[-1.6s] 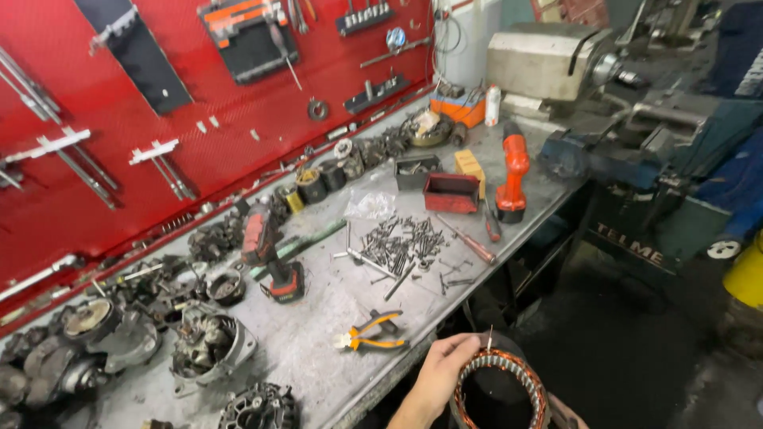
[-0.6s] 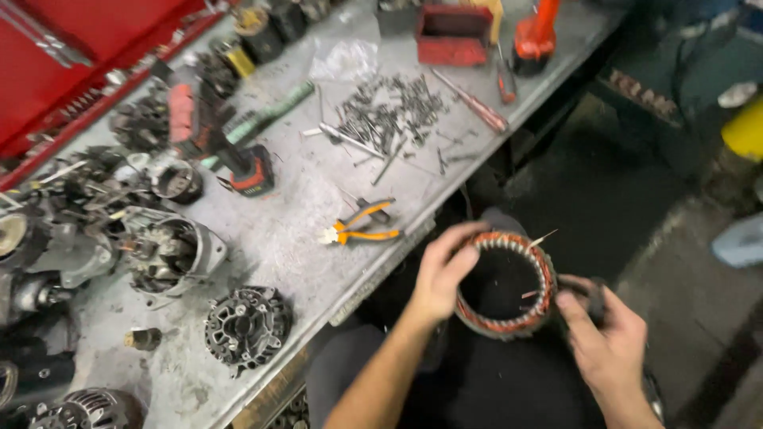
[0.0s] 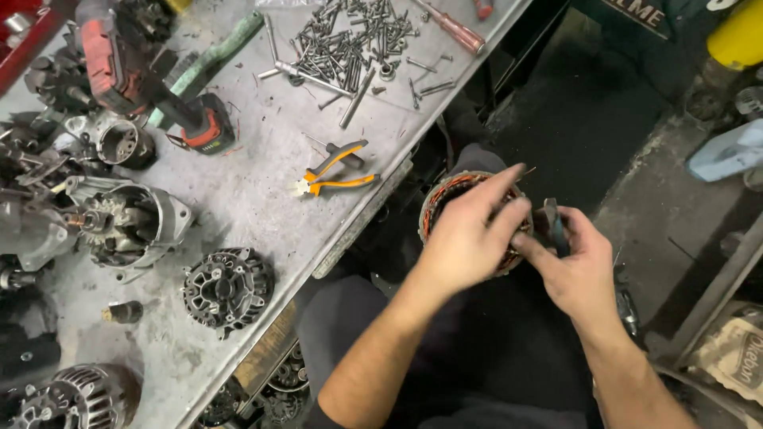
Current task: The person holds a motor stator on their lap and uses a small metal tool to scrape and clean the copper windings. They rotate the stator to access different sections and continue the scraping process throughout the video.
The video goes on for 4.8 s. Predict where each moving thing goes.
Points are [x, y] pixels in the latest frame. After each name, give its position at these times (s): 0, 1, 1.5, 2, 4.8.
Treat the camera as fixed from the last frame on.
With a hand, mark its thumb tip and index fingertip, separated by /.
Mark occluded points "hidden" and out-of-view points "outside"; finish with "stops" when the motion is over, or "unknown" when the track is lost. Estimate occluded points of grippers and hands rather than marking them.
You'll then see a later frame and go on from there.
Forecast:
copper-wound motor stator: [473, 222] [486, 216] [485, 220] [489, 225] [515, 232]
small dark metal scraping knife: [557, 229] [590, 178] [572, 188] [555, 196] hidden
left hand: [516, 199]/[515, 161] [534, 185]/[528, 176] [536, 186]/[534, 174] [537, 191]/[537, 180] [555, 191]/[556, 177]
right hand: [517, 239]/[536, 217] [592, 170]/[593, 173] [581, 169]/[610, 189] [565, 188]/[595, 202] unknown

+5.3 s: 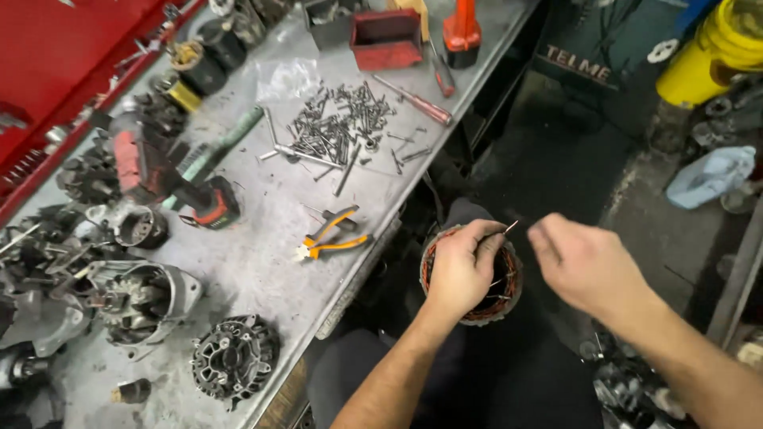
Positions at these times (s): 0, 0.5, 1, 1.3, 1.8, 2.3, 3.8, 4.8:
small dark metal scraping knife: hidden [521, 235] [532, 224] [538, 218] [548, 208] hidden [531, 241] [534, 248]
left hand: [500, 236]/[502, 228] [501, 232]/[504, 224] [503, 235]/[507, 228] [505, 234]/[508, 227] [503, 233]/[507, 226] [506, 234]/[509, 226] [507, 239]/[513, 229] [516, 244]/[520, 234]
right hand: [534, 225]/[550, 231] [529, 222]/[558, 239] [533, 221]/[556, 234] [533, 219]/[554, 233] [538, 220]/[563, 235] [537, 217]/[561, 230] [539, 223]/[562, 243] [545, 236]/[570, 255]

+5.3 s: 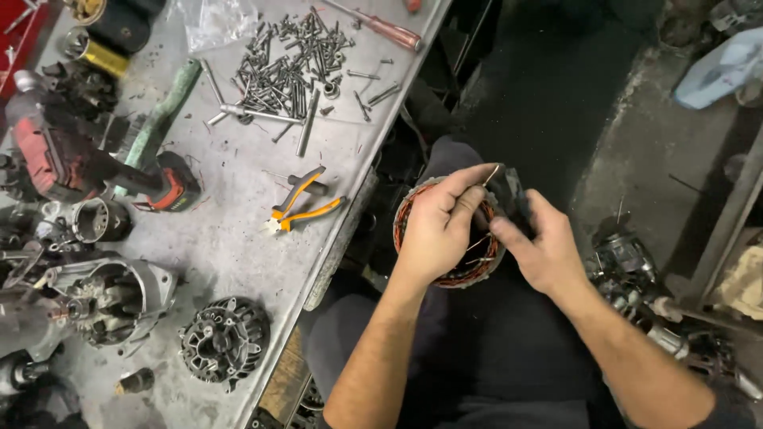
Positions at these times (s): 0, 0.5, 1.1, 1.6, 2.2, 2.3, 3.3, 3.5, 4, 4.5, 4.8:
copper-wound motor stator: [451, 232] [449, 233] [450, 232] [435, 237] [427, 250] [432, 254] [407, 268] [409, 270] [406, 268] [426, 274] [432, 278]
small dark metal scraping knife: [517, 199] [508, 202] [522, 197] [552, 201] [495, 269] [502, 262] [537, 201] [517, 205] [494, 189] [473, 176] [481, 197]
left hand: [477, 192]/[491, 169] [482, 182]/[501, 160] [468, 213]/[465, 182] [436, 243]/[414, 268] [373, 211]/[375, 218] [417, 242]/[391, 212] [455, 223]/[443, 208] [461, 224]/[453, 220] [467, 238]/[456, 252] [446, 243]/[444, 235] [449, 246]/[445, 241]
right hand: [495, 222]/[505, 213] [499, 220]/[492, 210] [502, 217]/[502, 211] [517, 244]/[533, 208] [456, 281]/[472, 222] [463, 275]/[476, 217] [523, 205]/[520, 198] [508, 209]/[509, 201] [496, 206]/[532, 210] [469, 200]/[504, 203] [469, 209]/[503, 211]

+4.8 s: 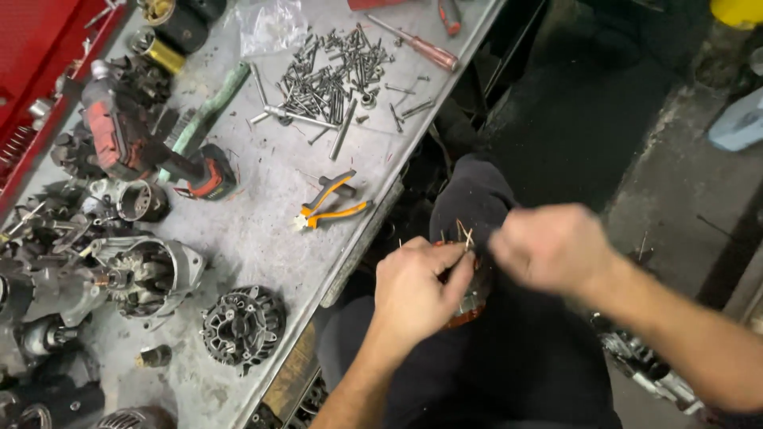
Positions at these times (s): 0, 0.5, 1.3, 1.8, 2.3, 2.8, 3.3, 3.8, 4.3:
copper-wound motor stator: [451, 286] [438, 284] [444, 288] [425, 286] [426, 286] [422, 285] [425, 284] stops
small dark metal scraping knife: [507, 217] [517, 254] [555, 229] [545, 229] [535, 228] [526, 227] [524, 233] [559, 229] [561, 223]
left hand: [472, 257]/[468, 252] [496, 265]/[486, 258] [507, 278]/[495, 278] [486, 273]/[476, 276] [490, 278]/[479, 284] [485, 268]/[476, 262] [476, 275]/[467, 224] [501, 270]/[492, 264] [497, 277]/[490, 272]
right hand: [494, 226]/[527, 233] [511, 249]/[552, 254] [536, 243]/[572, 253] [517, 244]/[534, 248] [507, 252]/[535, 264] [510, 240]/[508, 243] [496, 252]/[491, 234] [544, 245]/[549, 232] [546, 237]/[577, 257]

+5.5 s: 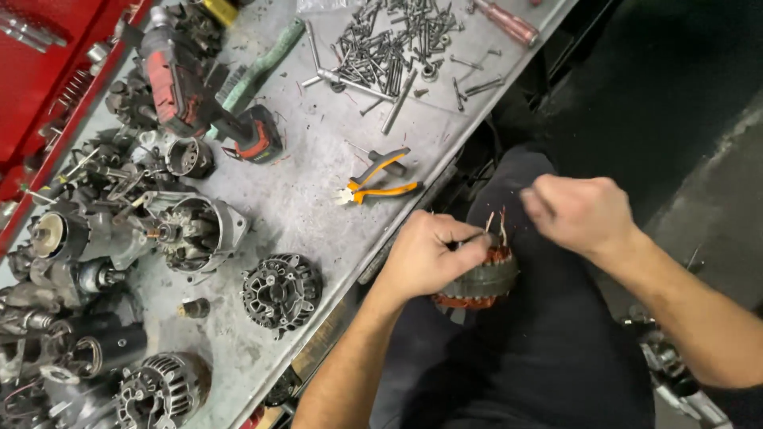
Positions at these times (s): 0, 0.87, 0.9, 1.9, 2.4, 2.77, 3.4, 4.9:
copper-wound motor stator: [475, 274] [511, 313] [517, 318] [527, 315] [532, 326] [544, 329] [543, 333] [540, 361]
small dark metal scraping knife: hidden hidden hidden [571, 202] [576, 225] [580, 241] hidden [624, 286]
left hand: [487, 249]/[488, 241] [502, 286]/[479, 267] [505, 289]/[482, 271] [517, 261]/[519, 255] [533, 283]/[532, 273] [541, 287]/[541, 279] [523, 284]/[528, 274] [477, 280]/[489, 292]
right hand: [519, 207]/[547, 218] [555, 354]/[586, 278] [552, 362]/[590, 288] [535, 239]/[561, 211] [586, 271]/[629, 271] [576, 254]/[614, 245] [558, 255]/[594, 249] [627, 330]/[608, 270]

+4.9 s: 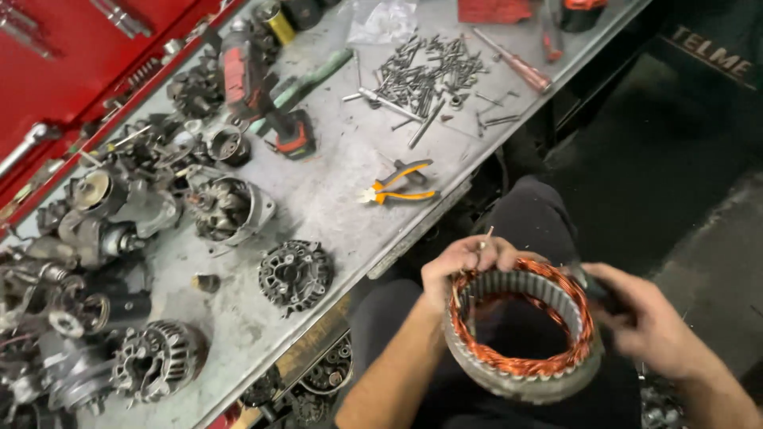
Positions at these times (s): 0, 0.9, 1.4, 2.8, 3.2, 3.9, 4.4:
copper-wound motor stator: [525, 331] outside outside outside outside outside outside
small dark metal scraping knife: [596, 290] [530, 312] [558, 355] [553, 327] hidden hidden [531, 353]
left hand: [474, 260]/[484, 271] [503, 372]/[511, 406] [522, 395]/[543, 428] outside outside outside outside
right hand: [598, 329]/[582, 276] [534, 342]/[520, 331] [563, 379]/[574, 367] [565, 380]/[594, 372] [569, 391]/[587, 383] [565, 396]/[580, 388] [536, 399]/[567, 384]

